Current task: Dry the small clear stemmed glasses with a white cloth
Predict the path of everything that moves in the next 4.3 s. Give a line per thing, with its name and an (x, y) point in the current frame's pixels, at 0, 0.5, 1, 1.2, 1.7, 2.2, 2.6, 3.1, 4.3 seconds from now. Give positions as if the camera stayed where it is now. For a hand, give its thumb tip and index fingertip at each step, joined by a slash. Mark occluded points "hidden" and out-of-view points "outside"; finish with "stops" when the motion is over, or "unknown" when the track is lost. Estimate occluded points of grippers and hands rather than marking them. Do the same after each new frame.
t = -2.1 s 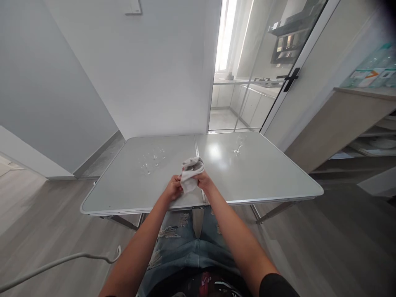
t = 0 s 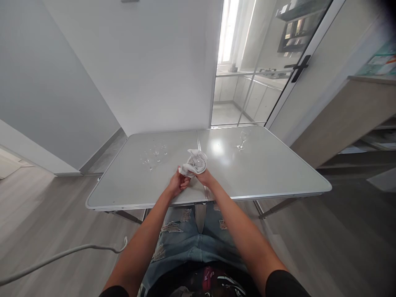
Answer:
white cloth: (193, 165) (194, 162) (196, 165) (195, 165) (194, 166) (202, 160) (194, 171) (194, 171) (198, 176)
small clear stemmed glass: (197, 163) (200, 160) (199, 161) (199, 161) (199, 162) (197, 165) (199, 163) (196, 166) (189, 171)
left hand: (181, 166)/(189, 176) (190, 171)/(188, 165) (188, 172)/(191, 172) (187, 171)/(190, 175) (188, 172)/(191, 173) (187, 171)/(187, 167) (190, 173)/(190, 168) (184, 169)/(191, 179) (183, 171)/(183, 162)
right hand: (189, 170)/(191, 161) (191, 163)/(190, 160) (191, 168)/(193, 164) (190, 171)/(191, 168) (189, 171)/(189, 168) (199, 162)/(200, 157) (192, 168)/(194, 163) (188, 170)/(188, 172) (196, 176)/(195, 172)

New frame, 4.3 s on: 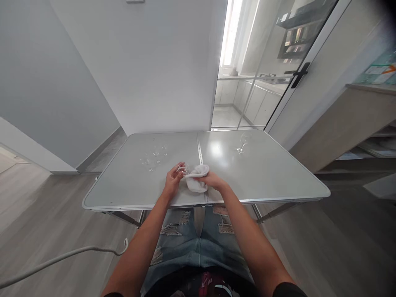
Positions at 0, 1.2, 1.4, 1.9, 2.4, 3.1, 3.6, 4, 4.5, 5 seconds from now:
white cloth: (197, 178) (195, 169) (198, 168) (198, 168) (199, 167) (200, 166) (200, 167) (199, 167) (195, 174) (194, 177)
small clear stemmed glass: (189, 173) (186, 170) (185, 169) (183, 170) (184, 170) (183, 169) (182, 170) (176, 167) (177, 168) (184, 171)
left hand: (183, 173)/(183, 164) (188, 176)/(181, 164) (187, 176)/(181, 164) (185, 176)/(178, 164) (186, 177)/(180, 164) (184, 174)/(176, 163) (184, 174)/(177, 163) (179, 170)/(170, 162) (178, 170)/(170, 162) (184, 174)/(178, 163)
right hand: (196, 179)/(194, 175) (193, 171)/(194, 166) stops

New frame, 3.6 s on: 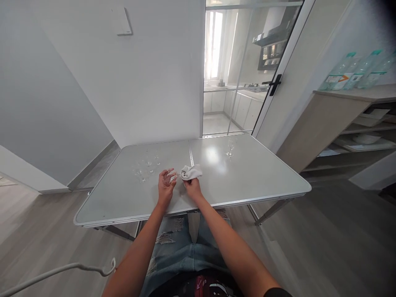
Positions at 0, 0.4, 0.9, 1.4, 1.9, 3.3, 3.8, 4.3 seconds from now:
white cloth: (191, 173) (190, 174) (186, 181) (186, 184) (193, 169) (234, 161) (194, 175) (191, 175)
small clear stemmed glass: (171, 177) (166, 175) (167, 175) (174, 178) (192, 163) (232, 151) (233, 155) (233, 155)
left hand: (175, 181)/(168, 171) (170, 178)/(162, 171) (170, 177)/(162, 171) (175, 181)/(169, 171) (180, 185)/(175, 171) (181, 181)/(181, 189) (170, 178)/(171, 181) (151, 172)/(140, 172)
right hand: (183, 178)/(182, 175) (183, 179)/(183, 178) (186, 184)/(185, 176) (180, 183)/(180, 180) (194, 170)/(194, 171) (234, 154)/(236, 157) (195, 173)/(194, 168) (196, 169)/(195, 173)

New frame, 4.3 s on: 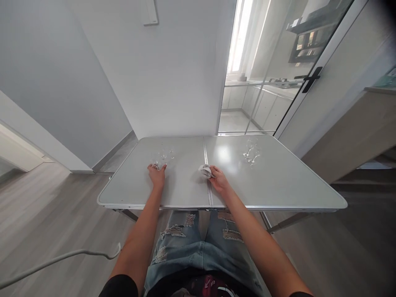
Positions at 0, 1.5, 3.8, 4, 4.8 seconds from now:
small clear stemmed glass: (155, 167) (188, 163) (201, 178) (203, 176) (206, 171)
left hand: (166, 165)/(156, 163) (198, 170)/(192, 172) (197, 181)/(198, 182) (197, 179)/(200, 175) (200, 175)/(201, 171)
right hand: (211, 167)/(209, 170) (215, 164)/(216, 166) (212, 187)/(204, 165) (215, 171)/(208, 160) unknown

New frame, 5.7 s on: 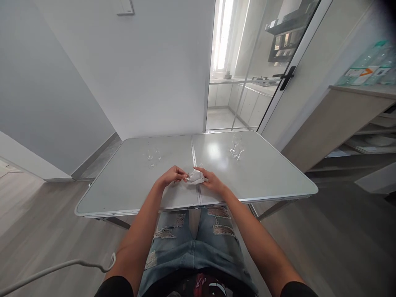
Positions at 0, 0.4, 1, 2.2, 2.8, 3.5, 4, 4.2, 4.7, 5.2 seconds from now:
white cloth: (196, 177) (202, 169) (203, 168) (198, 172) (197, 171) (194, 172) (203, 165) (203, 164) (201, 157) (193, 167)
small clear stemmed glass: (193, 177) (197, 172) (197, 171) (192, 173) (191, 173) (189, 173) (195, 168) (197, 166) (197, 165) (189, 164)
left hand: (189, 177)/(189, 178) (192, 176)/(193, 173) (190, 174)/(191, 172) (183, 168)/(181, 173) (180, 170)/(176, 175) (179, 170)/(174, 175) (187, 171)/(183, 173) (192, 176)/(190, 178) (190, 174)/(190, 180) (187, 173)/(187, 178)
right hand: (200, 181)/(195, 167) (203, 171)/(205, 157) (202, 173)/(205, 157) (196, 178)/(197, 162) (193, 177)/(197, 161) (195, 179)/(184, 174) (201, 164)/(204, 155) (203, 160)/(205, 154) (205, 156)/(207, 148) (201, 166)/(193, 159)

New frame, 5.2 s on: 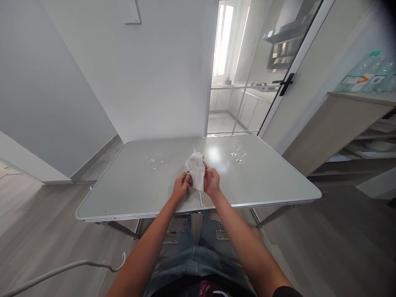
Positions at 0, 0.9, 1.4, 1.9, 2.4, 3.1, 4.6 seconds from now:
small clear stemmed glass: (191, 167) (198, 170) (199, 171) (196, 167) (197, 167) (198, 173) (198, 166)
left hand: (190, 176)/(190, 182) (193, 185)/(191, 186) (194, 181)/(191, 187) (192, 185)/(190, 189) stops
right hand: (204, 170)/(196, 163) (195, 164)/(199, 162) (200, 167)/(200, 164) (195, 168)/(196, 165) (193, 168)/(196, 165) (200, 177)/(197, 171) (191, 167)/(197, 163)

